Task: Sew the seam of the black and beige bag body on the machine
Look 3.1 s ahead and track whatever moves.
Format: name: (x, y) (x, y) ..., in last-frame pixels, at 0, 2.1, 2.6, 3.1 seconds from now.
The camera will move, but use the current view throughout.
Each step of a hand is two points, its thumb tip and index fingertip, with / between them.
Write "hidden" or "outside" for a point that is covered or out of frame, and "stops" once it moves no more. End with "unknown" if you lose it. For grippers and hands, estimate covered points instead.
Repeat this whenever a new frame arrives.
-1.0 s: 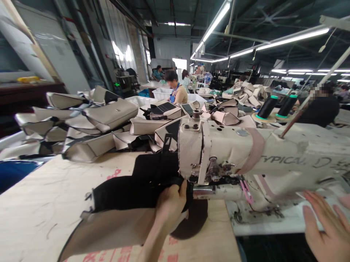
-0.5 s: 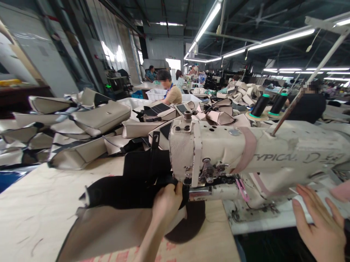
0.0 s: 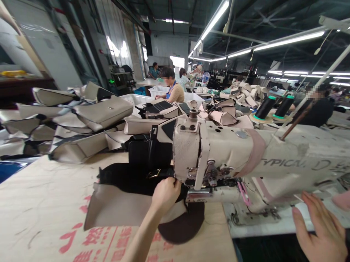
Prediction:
black and beige bag body: (137, 187) (142, 178) (135, 193) (54, 258)
left hand: (177, 180)/(178, 185) (162, 200)/(172, 182) (158, 200)/(167, 181) (113, 252)/(129, 220)

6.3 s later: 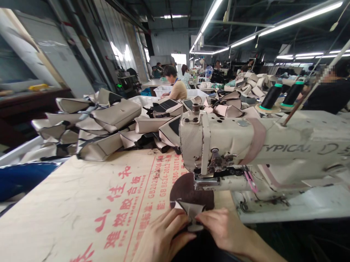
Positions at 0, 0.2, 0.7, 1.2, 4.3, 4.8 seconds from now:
black and beige bag body: (190, 237) (195, 235) (189, 245) (196, 247) (154, 217) (154, 216)
left hand: (192, 237)/(191, 224) (195, 214)/(191, 226) (196, 212)/(187, 226) (180, 235)/(196, 218) (192, 177)/(188, 184) (193, 176)/(188, 181)
right hand: (207, 226)/(195, 224) (206, 224)/(202, 230) (204, 222)/(197, 220) (206, 220)/(198, 218) unknown

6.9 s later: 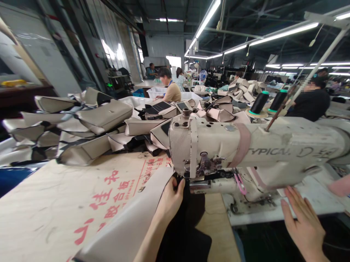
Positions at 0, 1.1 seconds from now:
black and beige bag body: (150, 224) (159, 222)
left hand: (184, 180)/(177, 189) (183, 173)/(184, 172)
right hand: (283, 205)/(288, 193) (291, 196)/(296, 182)

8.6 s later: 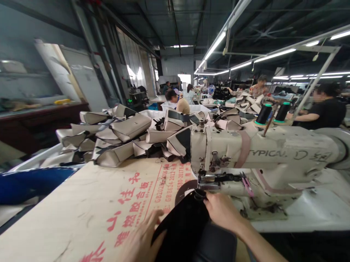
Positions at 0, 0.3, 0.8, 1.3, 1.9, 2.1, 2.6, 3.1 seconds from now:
black and beige bag body: (191, 231) (197, 223) (198, 223) (197, 219) (202, 219) (203, 218) (201, 219) (200, 224)
left hand: (168, 221)/(171, 208) (193, 195)/(199, 187) (186, 211)/(194, 202) (177, 183)/(179, 188) (191, 203)/(198, 203) (197, 201)/(195, 206) (200, 191)/(194, 197) (190, 205)/(194, 200)
right hand: (208, 200)/(203, 198) (209, 201)/(201, 191) (202, 206)/(196, 197) (205, 204)/(198, 197) (204, 204)/(200, 206) (205, 202)/(203, 208) (205, 201)/(201, 198) (205, 200)/(200, 201)

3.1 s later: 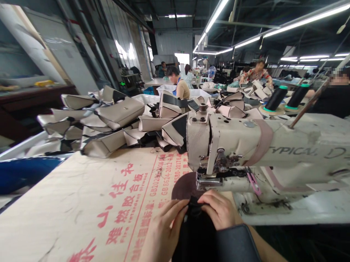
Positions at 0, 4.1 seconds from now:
black and beige bag body: (198, 236) (152, 208)
left hand: (185, 212)/(191, 205) (197, 180)/(192, 181)
right hand: (204, 205)/(199, 206) (197, 187)/(189, 187)

